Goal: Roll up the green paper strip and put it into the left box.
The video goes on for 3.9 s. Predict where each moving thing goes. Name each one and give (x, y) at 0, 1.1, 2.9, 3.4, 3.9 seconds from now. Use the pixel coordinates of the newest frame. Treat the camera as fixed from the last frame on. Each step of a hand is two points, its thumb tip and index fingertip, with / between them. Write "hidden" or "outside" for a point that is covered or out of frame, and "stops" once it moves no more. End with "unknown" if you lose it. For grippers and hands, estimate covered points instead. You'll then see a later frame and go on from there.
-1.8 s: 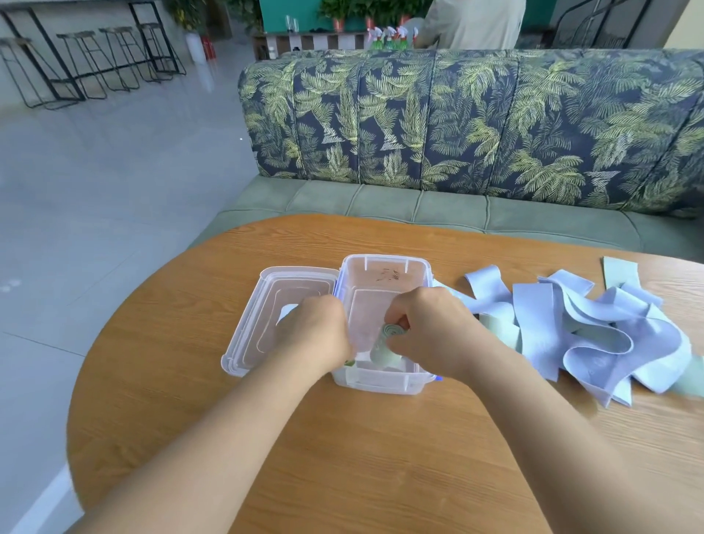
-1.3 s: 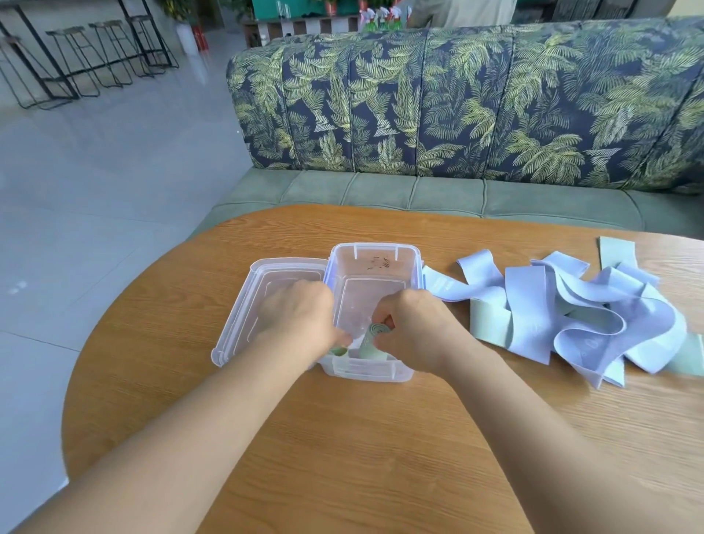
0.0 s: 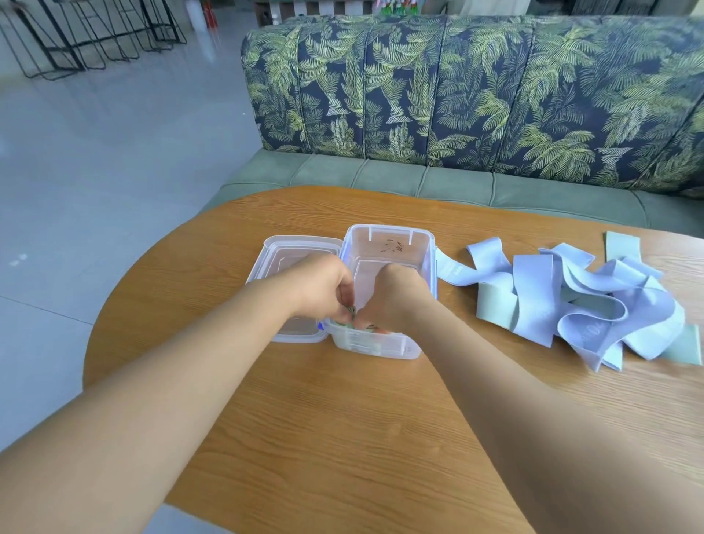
left hand: (348, 322)/(351, 309) (348, 313)/(353, 300) (355, 315)/(372, 329) unknown
right hand: (364, 322)/(379, 308) (372, 321)/(378, 328) (383, 317)/(378, 322) (380, 321)/(377, 317) (384, 317)/(377, 315)

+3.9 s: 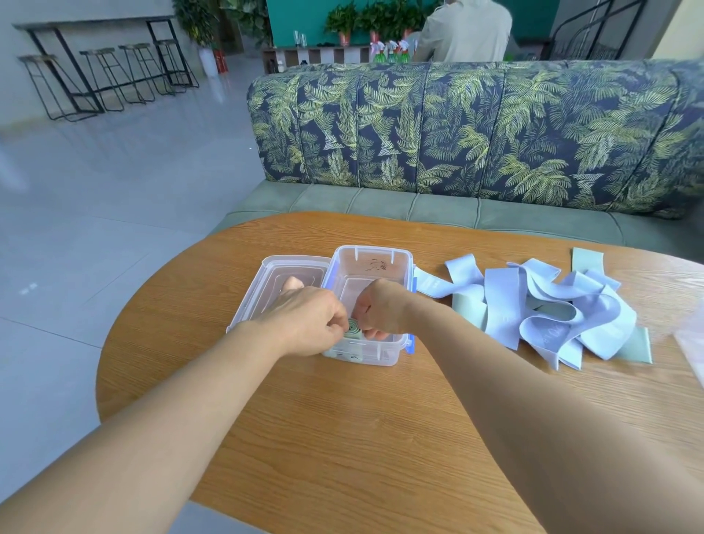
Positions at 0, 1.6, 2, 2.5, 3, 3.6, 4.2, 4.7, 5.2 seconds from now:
long green paper strip: (469, 309) (469, 309) (469, 309) (469, 309) (469, 309) (469, 309) (467, 312) (501, 258) (548, 210)
pile of pale blue paper strips: (537, 306) (537, 306) (537, 306) (537, 306) (537, 306) (537, 306) (537, 306) (562, 309) (593, 303)
left hand: (335, 320)/(345, 334) (320, 314)/(350, 321) (321, 310)/(352, 321) (315, 286)/(350, 293) (441, 350)/(455, 336) (484, 411)/(463, 345) (475, 409)/(463, 344) stops
right hand: (365, 322)/(360, 322) (366, 319)/(362, 319) (367, 308)/(364, 320) (385, 283)/(369, 284) (555, 310)/(528, 304) (598, 341)/(579, 348) (466, 316)/(473, 294) (504, 255)/(510, 254) (554, 192)/(564, 190)

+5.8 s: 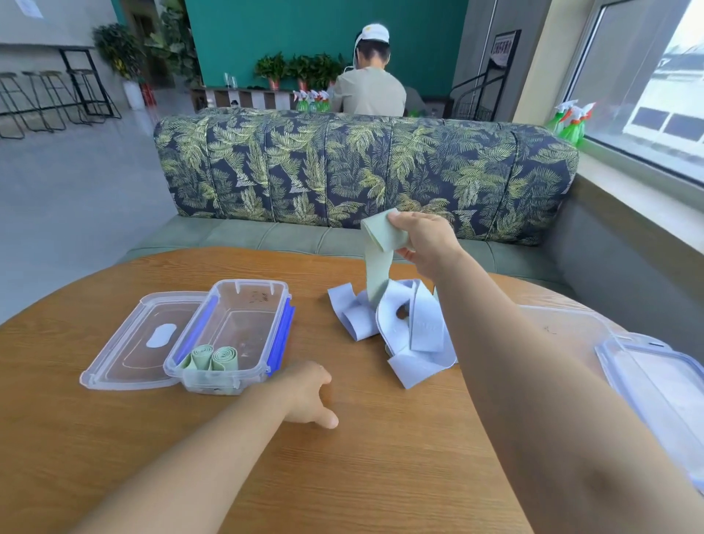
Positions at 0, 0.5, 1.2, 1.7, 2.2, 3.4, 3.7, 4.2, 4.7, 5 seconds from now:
long green paper strip: (380, 248) (392, 252) (383, 398) (367, 410) (369, 417) (367, 436) (369, 431) (370, 422) stops
left hand: (339, 420)/(329, 367) (377, 212)/(397, 229) (371, 418)/(385, 419) (352, 451)/(364, 447) (352, 441)/(354, 439) outside/(361, 521) (359, 525)/(360, 517) (358, 508)/(359, 519) (357, 507)/(355, 515) (361, 521)/(356, 524)
right hand: (387, 217)/(390, 218) (401, 229)/(391, 231) (395, 323)/(387, 329) (369, 335)/(371, 325) (397, 356)/(395, 338) (385, 517)/(381, 516) (369, 526)/(368, 510) (375, 512)/(380, 520) (376, 518)/(398, 520) (375, 515)/(403, 521)

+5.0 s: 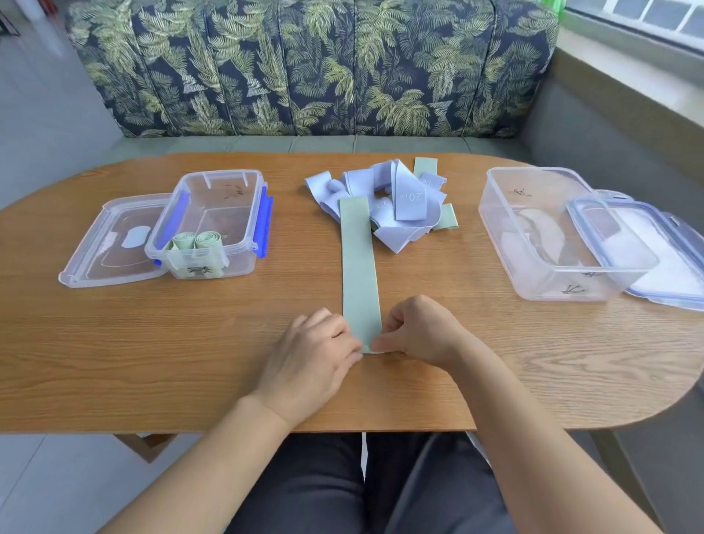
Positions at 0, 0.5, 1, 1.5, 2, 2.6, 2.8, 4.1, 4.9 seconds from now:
long green paper strip: (359, 274) (360, 273) (360, 276) (360, 276) (359, 273) (360, 270) (359, 269) (354, 273) (348, 284)
left hand: (361, 350)/(357, 355) (362, 345)/(359, 349) (362, 338)/(355, 348) (363, 335)/(358, 343) (365, 343)/(368, 341) (360, 324)/(354, 332) (360, 319)/(353, 332) (357, 323)/(347, 341) (353, 321)/(359, 318)
right hand: (373, 348)/(399, 343) (375, 349)/(375, 345) (380, 342)/(383, 350) (379, 345)/(393, 345) (373, 353)/(372, 345) (379, 329)/(380, 338) (380, 328)/(385, 338) (385, 323)/(397, 327) (367, 309)/(379, 326)

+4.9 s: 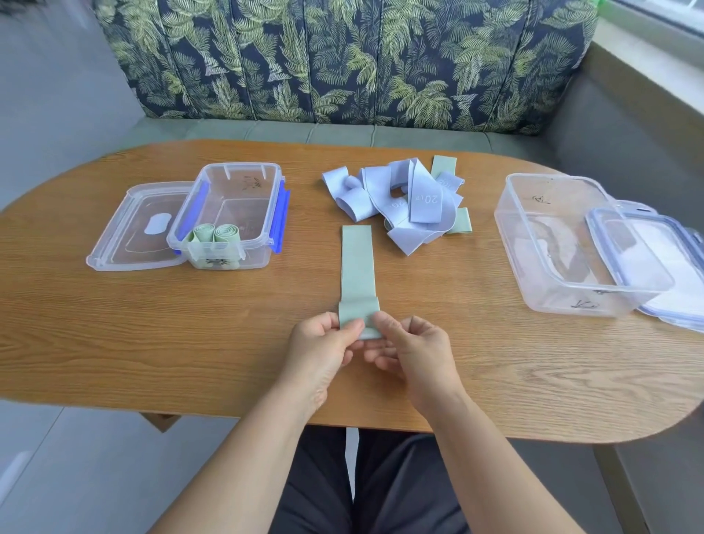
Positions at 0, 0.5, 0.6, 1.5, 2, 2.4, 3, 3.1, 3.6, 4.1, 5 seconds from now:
long green paper strip: (359, 286) (356, 284) (355, 283) (349, 290) (351, 290) (359, 295) (358, 303) (359, 303) (365, 304) (362, 309) (362, 314)
left hand: (361, 323)/(367, 320) (350, 314)/(357, 324) (345, 316)/(358, 323) (349, 319)/(357, 326) (356, 316)/(365, 317) (359, 314)/(365, 329) (357, 316)/(358, 332) (356, 313)/(358, 330) (359, 311)/(370, 321) (354, 319)/(363, 330) (354, 324)/(357, 324)
right hand: (376, 313)/(387, 330) (365, 321)/(359, 328) (364, 322)/(359, 329) (368, 319)/(358, 329) (370, 317)/(362, 328) (367, 329)/(361, 334) (378, 316)/(361, 326) (388, 317)/(366, 322) (374, 329)/(367, 330) (379, 314)/(364, 323) (379, 316)/(367, 330)

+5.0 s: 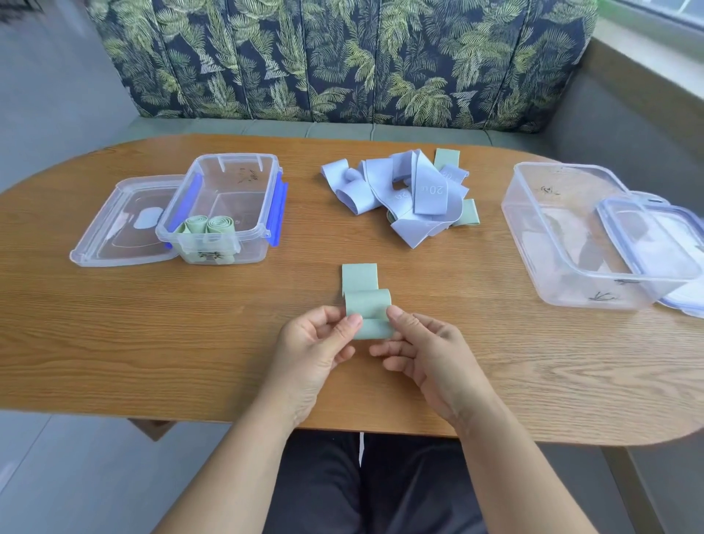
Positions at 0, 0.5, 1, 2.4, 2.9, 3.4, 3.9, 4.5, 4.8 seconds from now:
left hand: (359, 318)/(362, 319) (348, 308)/(364, 310) (348, 305)/(359, 300) (361, 317)/(366, 314) (367, 316)/(374, 317) (364, 304)/(375, 299) (368, 311)/(374, 303) (361, 311)/(376, 306) (373, 304)/(386, 311)
right hand: (386, 309)/(372, 325) (382, 327)/(378, 326) (376, 313)/(371, 327) (402, 302)/(377, 316) (387, 335)/(387, 303) (376, 339)/(371, 330) (374, 321)/(374, 336) (383, 319)/(375, 310) (385, 334)/(377, 321)

